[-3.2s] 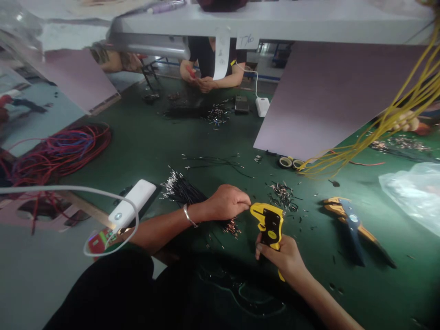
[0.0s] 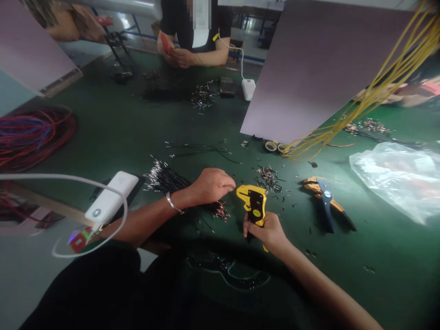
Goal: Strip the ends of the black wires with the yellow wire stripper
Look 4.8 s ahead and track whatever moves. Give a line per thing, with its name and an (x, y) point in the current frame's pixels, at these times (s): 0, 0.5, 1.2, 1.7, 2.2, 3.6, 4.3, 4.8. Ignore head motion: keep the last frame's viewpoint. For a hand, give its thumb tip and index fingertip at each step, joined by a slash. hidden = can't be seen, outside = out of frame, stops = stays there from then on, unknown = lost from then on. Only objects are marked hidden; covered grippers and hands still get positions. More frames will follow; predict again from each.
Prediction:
yellow and black wire stripper: (256, 213) (257, 213) (260, 215) (261, 214) (260, 214) (257, 212) (259, 212) (266, 215)
right hand: (244, 223)/(246, 227) (246, 224)/(246, 226) (247, 227)/(246, 221) (248, 228)/(245, 223) (249, 228)/(245, 223) (246, 225)/(247, 225) (245, 224)/(247, 223) (261, 233)/(252, 226)

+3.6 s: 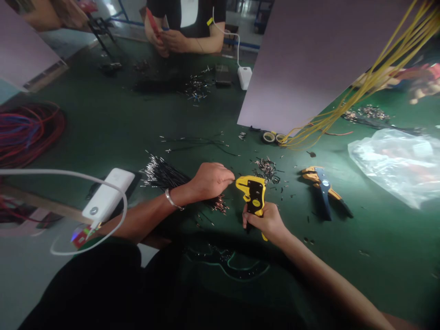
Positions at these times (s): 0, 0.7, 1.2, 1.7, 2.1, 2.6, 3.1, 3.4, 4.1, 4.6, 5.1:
yellow and black wire stripper: (256, 204) (258, 204) (264, 206) (262, 214) (268, 213) stops
short black wire with metal tip: (236, 180) (236, 179) (234, 176) (241, 182) (242, 185) (243, 193) (242, 193) (242, 193) (243, 197) (244, 181) (246, 184)
left hand: (233, 179)/(231, 185) (233, 178)/(233, 182) (231, 176)/(226, 183) (230, 183)/(231, 188) (231, 188)/(234, 190) (234, 191)/(233, 197) (235, 194)/(230, 201) (233, 197)/(229, 204) (239, 197)/(234, 208) (242, 190)/(247, 181) (245, 187)/(252, 188)
right hand: (245, 217)/(246, 217) (245, 215)/(246, 214) (260, 224)/(252, 217) (260, 212)/(275, 230) (259, 199)/(255, 199) (246, 201)/(245, 201) (245, 200)/(243, 201) (249, 198)/(243, 202) (251, 197)/(246, 205) (255, 188)/(253, 191) (247, 192)/(247, 194)

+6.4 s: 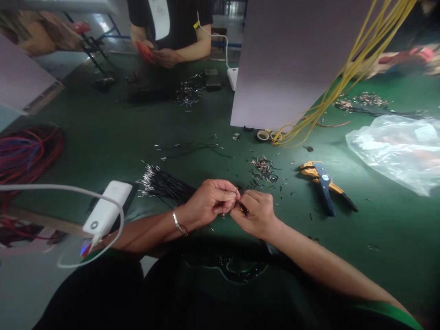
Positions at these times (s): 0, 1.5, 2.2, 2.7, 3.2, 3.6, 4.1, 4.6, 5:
yellow and black wire stripper: (257, 219) (257, 219) (257, 219) (257, 219) (257, 219) (257, 219) (259, 217) (253, 220) (268, 235)
short black wire with metal tip: (238, 194) (233, 183) (228, 183) (226, 182) (227, 181) (224, 176) stops
left hand: (237, 198)/(239, 199) (238, 188)/(236, 189) (239, 186)/(229, 192) (238, 186)/(228, 190) (238, 186)/(231, 190) (234, 180)/(228, 186) (233, 179)/(227, 186) (233, 179)/(225, 186) (233, 179)/(224, 188)
right hand: (238, 202)/(242, 215) (238, 197)/(236, 198) (235, 201)/(233, 201) (232, 202)/(232, 202) (235, 199)/(234, 202) (253, 197)/(256, 203) (275, 228)/(269, 219) (271, 237)/(270, 234) (276, 255)/(271, 251)

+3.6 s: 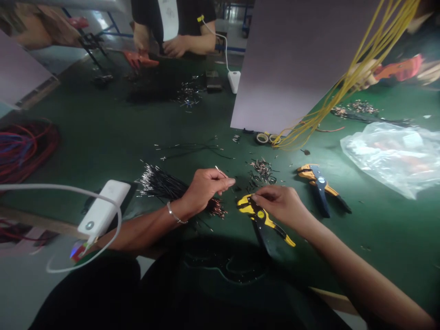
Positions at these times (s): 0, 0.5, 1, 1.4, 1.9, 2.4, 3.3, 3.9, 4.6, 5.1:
yellow and black wire stripper: (261, 215) (260, 218) (256, 220) (271, 235) (264, 215) (247, 207) (242, 204) (241, 204) (245, 205) (248, 206)
short black wire with metal tip: (225, 177) (225, 176) (224, 175) (224, 176) (222, 174) (218, 170) (219, 173) stops
left hand: (236, 181)/(230, 186) (235, 180)/(228, 187) (234, 179)/(227, 187) (235, 180)/(226, 189) (233, 178)/(224, 188) (227, 171)/(221, 182) (229, 173)/(223, 184) (230, 175)/(225, 184) stops
right hand: (254, 198)/(256, 204) (274, 229)/(268, 221) (270, 238)/(270, 235) (276, 256)/(271, 251) (261, 230)/(246, 212) (246, 222)/(234, 203) (242, 218)/(233, 212) (239, 217)/(232, 210) (244, 217)/(238, 213) (236, 211)/(241, 213)

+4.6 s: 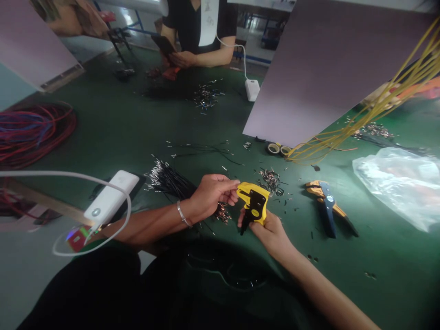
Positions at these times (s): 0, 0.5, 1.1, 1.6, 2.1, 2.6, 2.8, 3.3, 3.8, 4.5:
yellow and black wire stripper: (255, 213) (257, 214) (257, 215) (257, 215) (259, 215) (268, 219) (264, 221) (261, 221) (263, 234) (263, 234)
short black wire with metal tip: (232, 179) (232, 179) (233, 179) (233, 177) (236, 179) (234, 178) (236, 180) (237, 185) stops
left hand: (242, 181)/(236, 189) (241, 182)/(237, 191) (244, 182)/(237, 191) (245, 182)/(237, 191) (244, 183)/(237, 191) (244, 183)/(238, 192) (245, 185)/(239, 194) (244, 189)/(238, 198) (246, 190)/(237, 199) (247, 186)/(237, 196)
right hand: (250, 224)/(244, 220) (243, 217)/(246, 220) (246, 217)/(249, 220) (248, 216)/(250, 220) (247, 217)/(249, 221) (254, 226)/(254, 226) (253, 226)/(258, 235) (257, 221)/(276, 242) (250, 200)/(243, 201) (243, 202)/(240, 202)

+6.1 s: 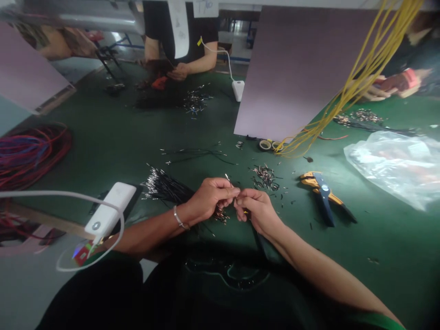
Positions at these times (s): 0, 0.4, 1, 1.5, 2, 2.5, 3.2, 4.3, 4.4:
short black wire with metal tip: (233, 187) (236, 186) (236, 190) (238, 193) (238, 195) (232, 189) (230, 186) stops
left hand: (242, 192)/(235, 199) (241, 188)/(242, 190) (239, 194)/(241, 197) (242, 197)/(243, 199) (240, 197)/(242, 198) (235, 184)/(237, 187) (233, 179)/(237, 180) stops

